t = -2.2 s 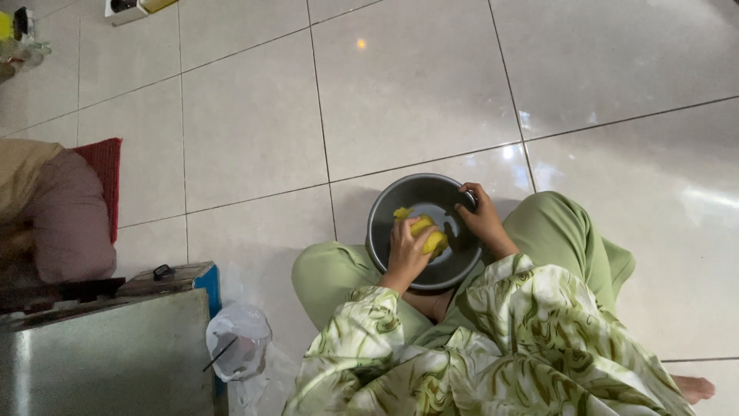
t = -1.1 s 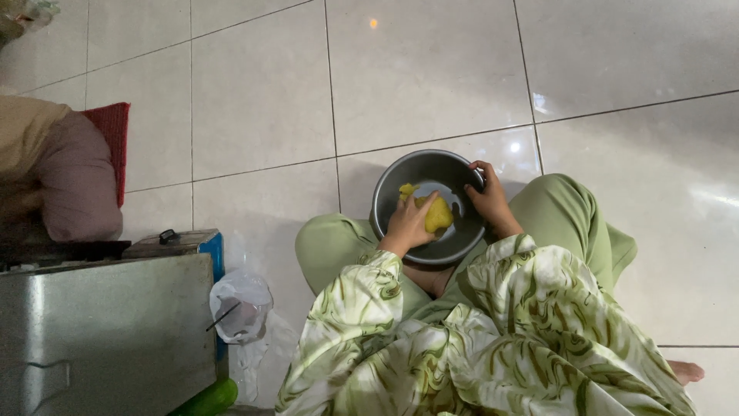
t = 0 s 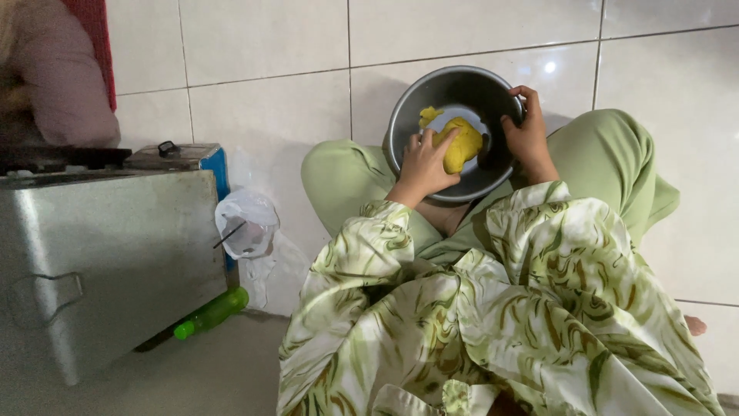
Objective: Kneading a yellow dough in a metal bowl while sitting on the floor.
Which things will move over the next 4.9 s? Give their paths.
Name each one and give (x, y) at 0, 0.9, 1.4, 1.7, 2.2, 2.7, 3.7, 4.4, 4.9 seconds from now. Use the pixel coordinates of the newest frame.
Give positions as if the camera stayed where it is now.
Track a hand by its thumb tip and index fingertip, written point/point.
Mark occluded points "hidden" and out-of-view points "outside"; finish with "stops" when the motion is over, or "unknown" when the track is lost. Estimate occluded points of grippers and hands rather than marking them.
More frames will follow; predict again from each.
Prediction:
yellow dough: (460, 143) (475, 136) (462, 148) (462, 148) (465, 141) (469, 141) (454, 149) (471, 133) (459, 134)
left hand: (454, 178)/(456, 131) (472, 167)/(478, 133) (441, 125)/(446, 119) (435, 129)/(437, 129) (454, 167)/(468, 140) (462, 146)/(465, 152) (460, 169)/(456, 124) (446, 130)/(448, 109) (398, 127)/(396, 98)
right hand: (503, 117)/(511, 89) (511, 122)/(519, 92) (505, 119)/(516, 96) (504, 120)/(516, 93) (505, 118)/(518, 93) (506, 119)/(519, 94) (515, 118)/(526, 88) (480, 128)/(487, 104) (444, 150)/(453, 109)

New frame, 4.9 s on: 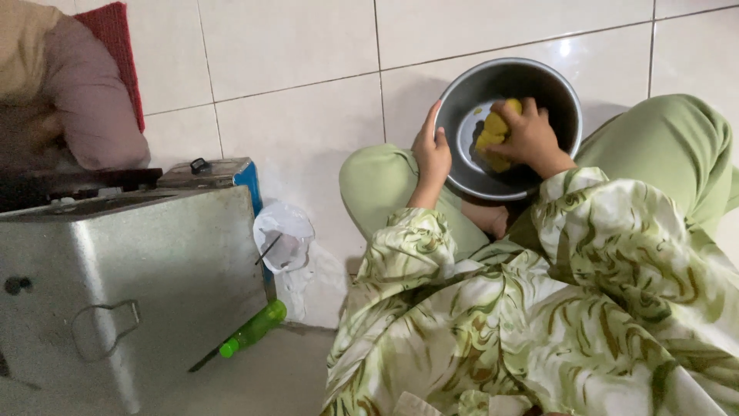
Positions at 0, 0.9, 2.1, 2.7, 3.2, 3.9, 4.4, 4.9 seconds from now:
metal bowl: (508, 129) (513, 133) (516, 131) (516, 131) (516, 131) (516, 131) (520, 149) (510, 147)
left hand: (441, 131)/(439, 101) (446, 127)/(449, 98) (481, 161)/(499, 121) (482, 156)/(499, 121) (480, 159)/(498, 114) (489, 166)/(508, 110) (460, 130)/(454, 106) (448, 135)/(445, 107)
right hand: (487, 151)/(497, 109) (494, 135)/(500, 95) (513, 179)/(513, 131) (495, 167)/(513, 120) (509, 167)/(511, 111) (512, 169)/(515, 122) (499, 171)/(502, 125) (501, 164)/(513, 125)

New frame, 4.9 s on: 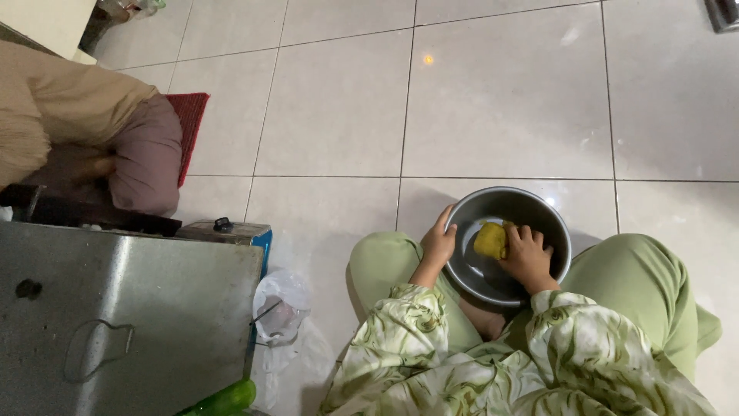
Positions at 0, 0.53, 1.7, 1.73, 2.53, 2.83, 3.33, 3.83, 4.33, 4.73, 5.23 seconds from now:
yellow dough: (494, 240) (493, 239) (499, 236) (498, 235) (491, 230) (485, 252) (488, 241) (487, 241) (488, 239) (483, 238) (480, 244)
left hand: (456, 228)/(455, 207) (454, 229)/(453, 209) (454, 231)/(453, 209) (454, 230)/(454, 209) (453, 230)/(452, 208) (449, 234)/(448, 210) (444, 235)/(443, 212) stops
right hand: (499, 265)/(510, 234) (500, 261)/(502, 230) (498, 253)/(488, 218) (498, 253)/(488, 218) (483, 250)/(482, 213) (485, 274)/(476, 243) (492, 265)/(483, 230) (492, 261)/(482, 228) (494, 260)/(484, 230) (486, 260)/(479, 226) (485, 264)/(476, 234)

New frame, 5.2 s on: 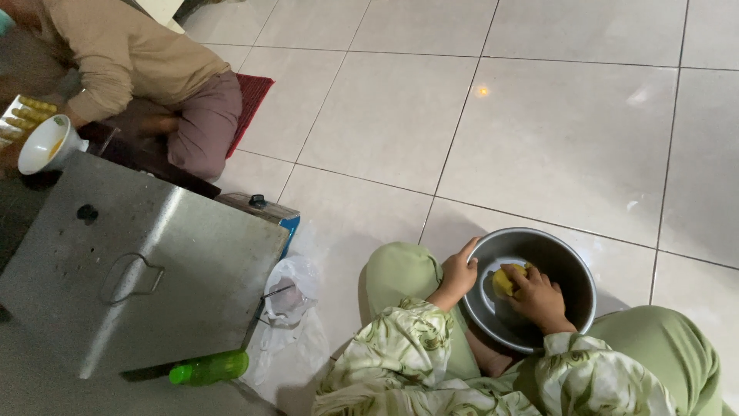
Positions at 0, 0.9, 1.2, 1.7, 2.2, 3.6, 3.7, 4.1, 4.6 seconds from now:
yellow dough: (509, 280) (514, 276) (522, 278) (512, 278) (513, 278) (534, 274) (531, 273) (515, 285) (515, 282)
metal bowl: (528, 290) (532, 290) (531, 292) (532, 291) (533, 291) (540, 294) (542, 294) (538, 293) (534, 293)
right hand: (509, 301)/(507, 268) (513, 297)/(512, 267) (520, 293)/(523, 260) (511, 297)/(510, 268) (512, 300)/(510, 269) (530, 298)/(539, 259) (526, 294)/(537, 258) (517, 309)/(517, 272) (513, 303)/(514, 267)

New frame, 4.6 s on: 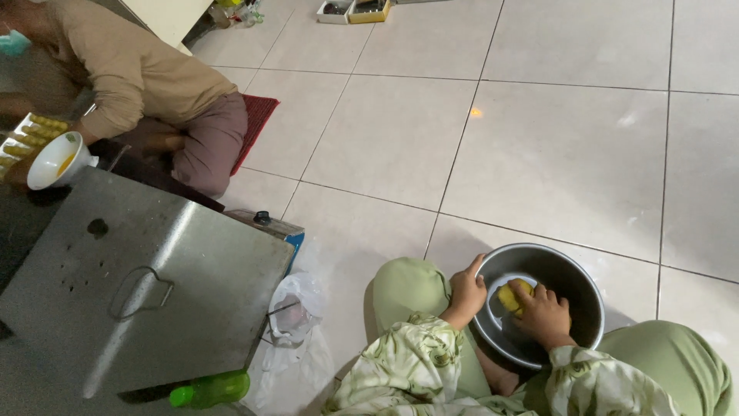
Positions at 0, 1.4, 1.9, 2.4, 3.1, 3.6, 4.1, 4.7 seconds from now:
yellow dough: (516, 296) (528, 302) (549, 276) (529, 301) (547, 278) (551, 308) (548, 309) (559, 297)
metal bowl: (536, 305) (565, 296) stops
left hand: (477, 281)/(484, 254) (507, 275)/(509, 252) (498, 280)/(506, 252) (502, 281)/(510, 254) (498, 285)/(503, 257) stops
right hand: (516, 318)/(514, 281) (528, 324)/(522, 283) (548, 299)/(552, 258) (531, 321)/(523, 283) (547, 302)/(543, 260) (510, 306)/(521, 290) (513, 315)/(522, 284) (556, 323)/(565, 272)

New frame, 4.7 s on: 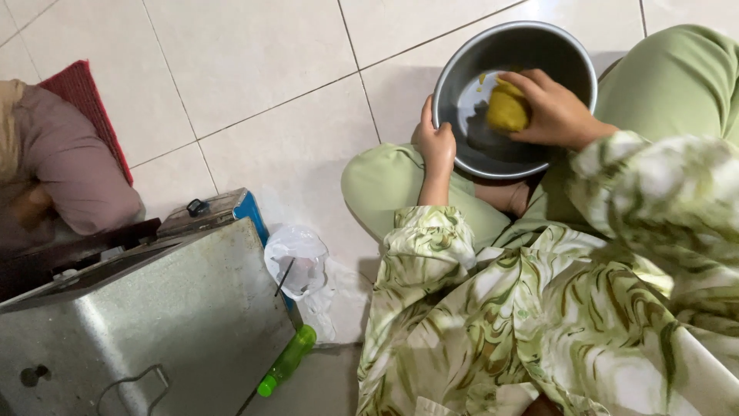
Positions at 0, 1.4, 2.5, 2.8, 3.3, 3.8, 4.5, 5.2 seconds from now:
yellow dough: (509, 106) (515, 118) (522, 101) (513, 110) (495, 106) (495, 121) (482, 117) (495, 127)
metal bowl: (515, 101) (514, 109) (512, 105) (513, 107) (509, 113) (504, 124) stops
left hand: (443, 130)/(433, 97) (446, 130)/(435, 100) (440, 138)/(432, 102) (441, 136)/(431, 103) (441, 136)/(428, 106) (438, 141)/(430, 112) (433, 143)/(423, 116) (432, 141)/(422, 111)
right hand: (518, 135)/(503, 73) (511, 135)/(514, 97) (529, 115)/(530, 78) (517, 122)/(520, 89) (500, 131)/(496, 97) (496, 144)/(497, 114) (497, 145)/(494, 104) (500, 145)/(488, 115)

